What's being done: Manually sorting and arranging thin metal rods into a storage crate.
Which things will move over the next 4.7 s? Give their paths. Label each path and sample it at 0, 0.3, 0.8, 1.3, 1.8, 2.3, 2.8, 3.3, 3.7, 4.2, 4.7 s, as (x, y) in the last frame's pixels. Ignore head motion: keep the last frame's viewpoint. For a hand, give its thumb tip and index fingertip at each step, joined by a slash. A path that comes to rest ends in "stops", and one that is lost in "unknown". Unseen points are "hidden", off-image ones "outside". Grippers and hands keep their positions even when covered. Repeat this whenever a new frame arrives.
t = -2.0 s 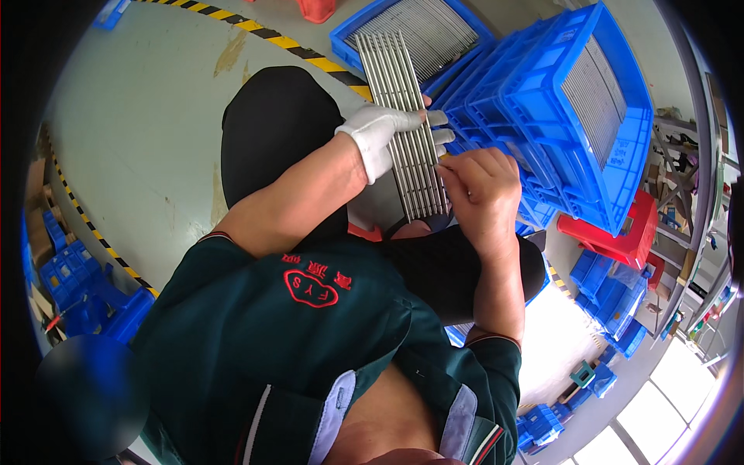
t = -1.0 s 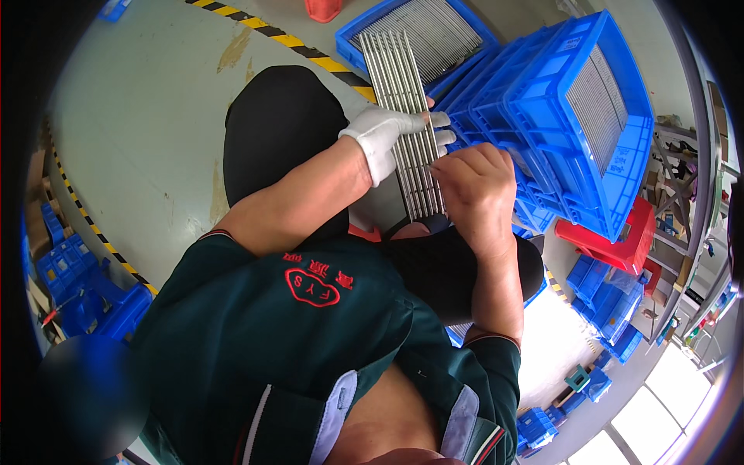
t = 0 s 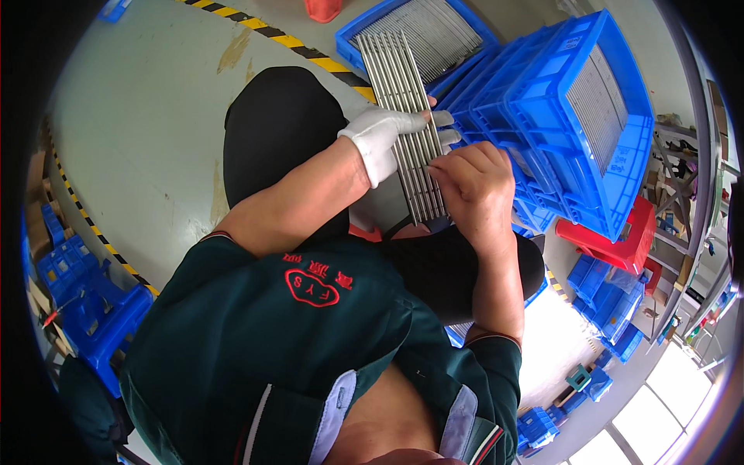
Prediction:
bundle of thin metal rods: (406, 126) (406, 124) (405, 123) (404, 123) (403, 123) (406, 123) (407, 123) (405, 125) (410, 126) (399, 115) (675, 126)
thin metal pin: (424, 166) (426, 166) (425, 165) (425, 165) (420, 167) (418, 167) (417, 169) (410, 173) (445, 161) (481, 207) (479, 234)
left hand: (427, 113)/(435, 103) (427, 112)/(435, 102) (425, 109)/(434, 101) (425, 109)/(435, 100) (426, 109)/(437, 100) (427, 108)/(438, 100) (428, 108)/(437, 100) (425, 109)/(435, 101) (426, 107)/(435, 104) (423, 66)/(411, 96) (681, 175)/(667, 135)
right hand: (441, 173)/(442, 167) (443, 170)/(448, 166) (439, 170)/(445, 166) (438, 171)/(443, 167) (432, 172)/(438, 166) (431, 173)/(436, 167) (432, 173)/(439, 167) (426, 177)/(430, 170) (459, 166)/(464, 162) (489, 212)/(494, 211) (482, 240)/(489, 239)

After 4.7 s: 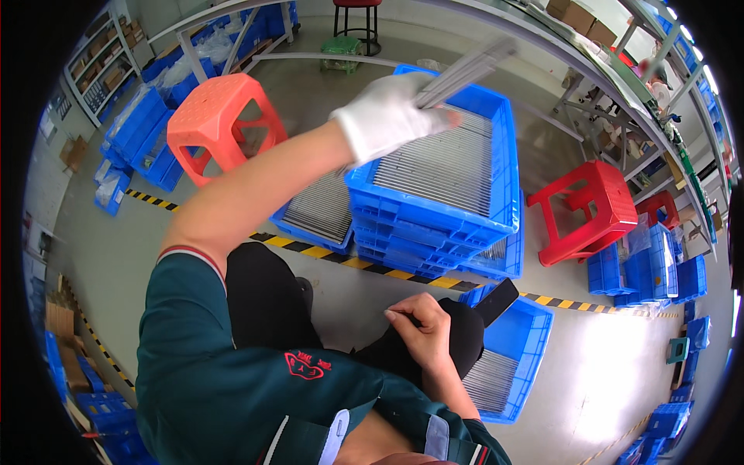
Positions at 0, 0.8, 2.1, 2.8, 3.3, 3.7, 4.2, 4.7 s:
bundle of thin metal rods: (421, 101) (442, 128) (435, 131) hidden hidden hidden hidden hidden
thin metal pin: (382, 310) (397, 312) (397, 313) (385, 300) (385, 294) (381, 293) (379, 306) (372, 305)
left hand: (462, 120)/(436, 111) (454, 141)/(443, 127) (462, 143)/(456, 120) (411, 95)/(395, 104) (416, 98)/(399, 107) (427, 69)/(412, 75) (304, 170)/(304, 166) (320, 201)/(321, 202)
right hand: (389, 313)/(394, 310) (404, 314)/(410, 311) (403, 314)/(409, 309) (395, 303)/(399, 299) (394, 297)/(397, 294) (391, 294)/(394, 291) (389, 305)/(392, 299) (385, 306)/(386, 300)

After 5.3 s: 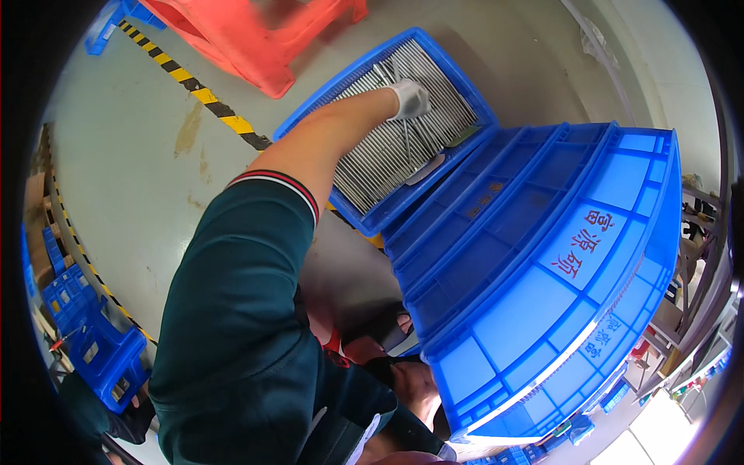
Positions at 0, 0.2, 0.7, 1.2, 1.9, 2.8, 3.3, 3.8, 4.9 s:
bundle of thin metal rods: (405, 109) (406, 112) (369, 113) (291, 133) (332, 395) (336, 429) (355, 417) (360, 399) (355, 395)
thin metal pin: hidden hidden hidden (375, 374) (363, 376) (377, 409) (410, 377) (423, 353) (420, 346)
left hand: (417, 108)/(413, 107) (410, 111)/(406, 109) (375, 114)/(381, 115) (298, 122)/(341, 89) (341, 413)/(365, 395) (344, 443)/(373, 433) (365, 431)/(388, 419) (368, 413)/(388, 402) (363, 410)/(385, 399)
right hand: (396, 382)/(403, 383) (393, 365)/(400, 362) (390, 387)/(398, 391) (385, 379)/(390, 381) (388, 385)/(388, 383) (385, 418)/(386, 404) (412, 380)/(416, 364) (427, 360)/(431, 346) (424, 354)/(430, 341)

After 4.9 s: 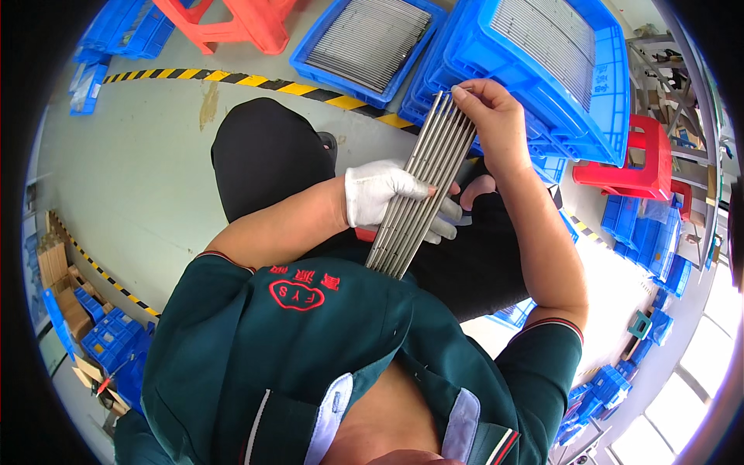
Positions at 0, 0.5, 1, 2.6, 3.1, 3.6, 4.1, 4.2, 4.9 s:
bundle of thin metal rods: (421, 186) (420, 185) (420, 183) (419, 184) (418, 180) (417, 177) (407, 153) stops
thin metal pin: (449, 93) (456, 93) (456, 94) (451, 95) (455, 93) (453, 88) (430, 126) (429, 127) (424, 133)
right hand: (454, 91)/(455, 91) (459, 90)/(459, 90) (459, 92)/(459, 91) (455, 92)/(455, 92) (461, 90)/(460, 92) (464, 88)/(464, 87) (445, 126)/(446, 124) (445, 127)/(446, 125) (443, 136)/(444, 131)

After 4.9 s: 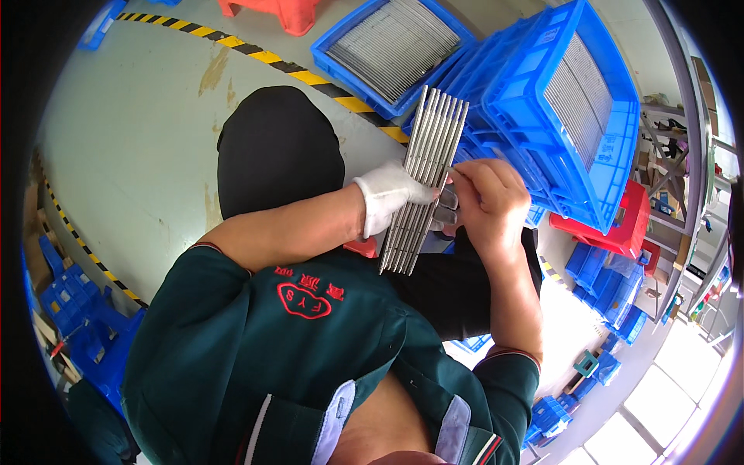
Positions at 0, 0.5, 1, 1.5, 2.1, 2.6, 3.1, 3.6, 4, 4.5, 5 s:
thin metal pin: (445, 167) (447, 167) (439, 169) (444, 167) (442, 168) (442, 167) (434, 168) (439, 167) (436, 167) (436, 166) (424, 168)
right hand: (462, 174)/(465, 171) (461, 173)/(467, 169) (456, 174)/(459, 170) (460, 172)/(463, 167) (458, 174)/(460, 170) (457, 173)/(460, 169) (450, 173)/(454, 166) (453, 173)/(457, 166) (450, 174)/(455, 169) (449, 172)/(455, 167) (442, 174)/(442, 171)

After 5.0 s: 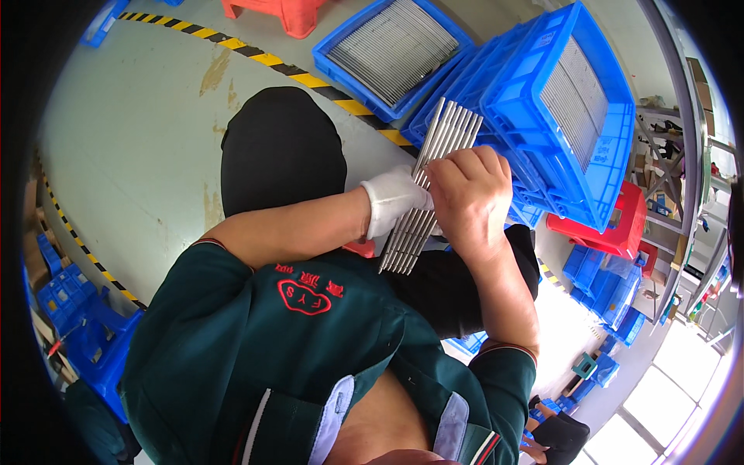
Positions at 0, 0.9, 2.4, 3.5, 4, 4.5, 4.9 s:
bundle of thin metal rods: (429, 187) (430, 191) (426, 195) (418, 160) stops
thin metal pin: (422, 169) (437, 168) (423, 168) (434, 171) stops
left hand: (434, 200)/(441, 190) (448, 197)/(458, 189) (441, 200)/(453, 191) (412, 119)/(441, 136) (415, 122)/(442, 141) unknown

